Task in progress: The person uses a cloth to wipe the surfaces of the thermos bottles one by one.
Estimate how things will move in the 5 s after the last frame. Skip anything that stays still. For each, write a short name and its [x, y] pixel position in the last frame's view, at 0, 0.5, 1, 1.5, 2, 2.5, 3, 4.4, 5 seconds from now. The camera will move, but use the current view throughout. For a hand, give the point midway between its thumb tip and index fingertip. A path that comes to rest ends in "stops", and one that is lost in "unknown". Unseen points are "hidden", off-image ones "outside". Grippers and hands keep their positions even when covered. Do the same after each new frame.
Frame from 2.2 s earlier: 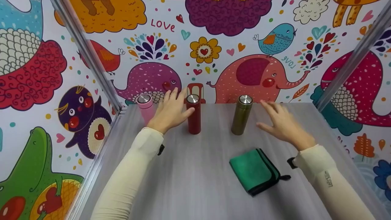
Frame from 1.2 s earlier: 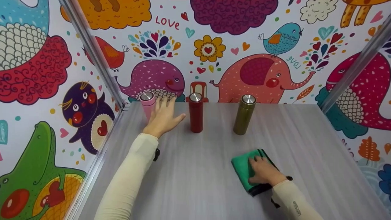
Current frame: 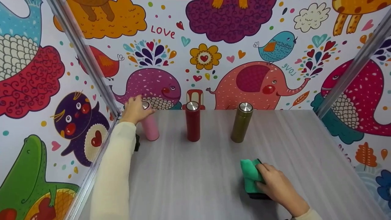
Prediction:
pink thermos bottle: [149, 123] [149, 121] [157, 131] [194, 151] [215, 160] stops
green cloth with black trim: [254, 178] [254, 178] [263, 169] [260, 168] [246, 159] [226, 157] [225, 157] [225, 151] [224, 157]
left hand: [148, 105] [142, 109] [153, 117] [192, 138] [213, 151] [216, 151] [217, 151] [213, 152] [213, 150]
right hand: [255, 178] [256, 177] [265, 167] [261, 167] [249, 160] [229, 154] [225, 156] [226, 150] [223, 159]

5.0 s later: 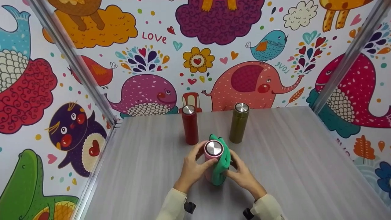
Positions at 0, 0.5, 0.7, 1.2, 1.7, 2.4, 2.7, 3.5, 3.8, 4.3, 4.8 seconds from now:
green cloth with black trim: [222, 159] [220, 174] [221, 172] [221, 153] [220, 157] [222, 175] [223, 168] [222, 155] [222, 165] [220, 174] [222, 158]

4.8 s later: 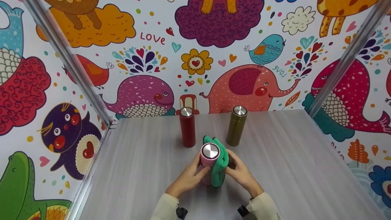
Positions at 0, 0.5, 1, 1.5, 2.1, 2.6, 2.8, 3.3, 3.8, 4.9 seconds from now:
pink thermos bottle: [208, 164] [208, 166] [208, 166] [208, 176] [209, 169] [208, 177] [208, 176] [209, 167] [205, 166] [189, 154]
green cloth with black trim: [220, 161] [219, 153] [223, 154] [215, 155] [223, 155] [217, 157] [215, 154] [224, 156] [240, 157] [251, 149]
left hand: [207, 161] [207, 160] [207, 160] [206, 163] [208, 161] [209, 162] [210, 162] [209, 161] [200, 163] [169, 159]
right hand: [220, 160] [223, 155] [223, 161] [208, 165] [221, 160] [212, 164] [211, 159] [225, 156] [248, 156] [258, 152]

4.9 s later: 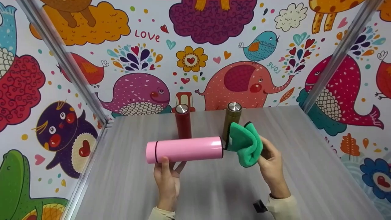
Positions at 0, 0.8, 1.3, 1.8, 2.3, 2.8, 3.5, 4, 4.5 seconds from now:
pink thermos bottle: [185, 150] [182, 149] [185, 150] [185, 154] [184, 153] [182, 154] [182, 162] [178, 159] [162, 144]
green cloth with black trim: [245, 144] [228, 160] [230, 160] [230, 154] [228, 163] [228, 167] [226, 165] [225, 175] [234, 175]
left hand: [165, 155] [163, 155] [166, 156] [165, 160] [164, 159] [162, 160] [163, 167] [158, 166] [145, 148]
right hand: [252, 146] [229, 160] [234, 161] [230, 154] [229, 162] [231, 169] [227, 164] [227, 171] [239, 172]

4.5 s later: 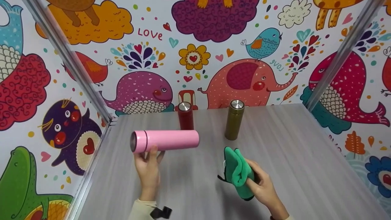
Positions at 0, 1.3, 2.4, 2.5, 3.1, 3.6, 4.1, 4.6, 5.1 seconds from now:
pink thermos bottle: [166, 141] [146, 127] stops
red thermos bottle: [186, 120] [186, 120] [186, 120] [186, 120] [186, 120] [187, 122] [192, 130] [208, 159] [211, 166]
green cloth with black trim: [237, 172] [238, 174] [240, 173] [239, 173] [239, 174] [245, 176] [245, 175] [245, 174] [237, 162]
left hand: [149, 145] [140, 121] [160, 153] [162, 157] [174, 122] [185, 111] [191, 117] [206, 146] [211, 156]
right hand: [242, 169] [241, 172] [244, 171] [243, 171] [243, 173] [249, 174] [249, 173] [249, 173] [242, 162]

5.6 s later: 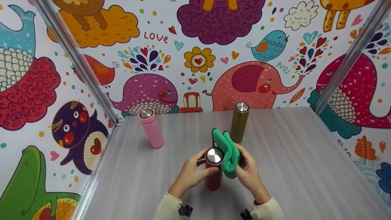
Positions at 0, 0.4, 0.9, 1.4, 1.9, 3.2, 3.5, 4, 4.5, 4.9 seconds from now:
green cloth with black trim: [227, 153] [223, 159] [224, 171] [222, 178] [223, 163] [222, 169] [222, 175] [223, 162] [225, 152] [225, 157]
right hand: [229, 155] [224, 162] [223, 170] [223, 174] [224, 163] [222, 169] [223, 171] [223, 163] [227, 156] [226, 160]

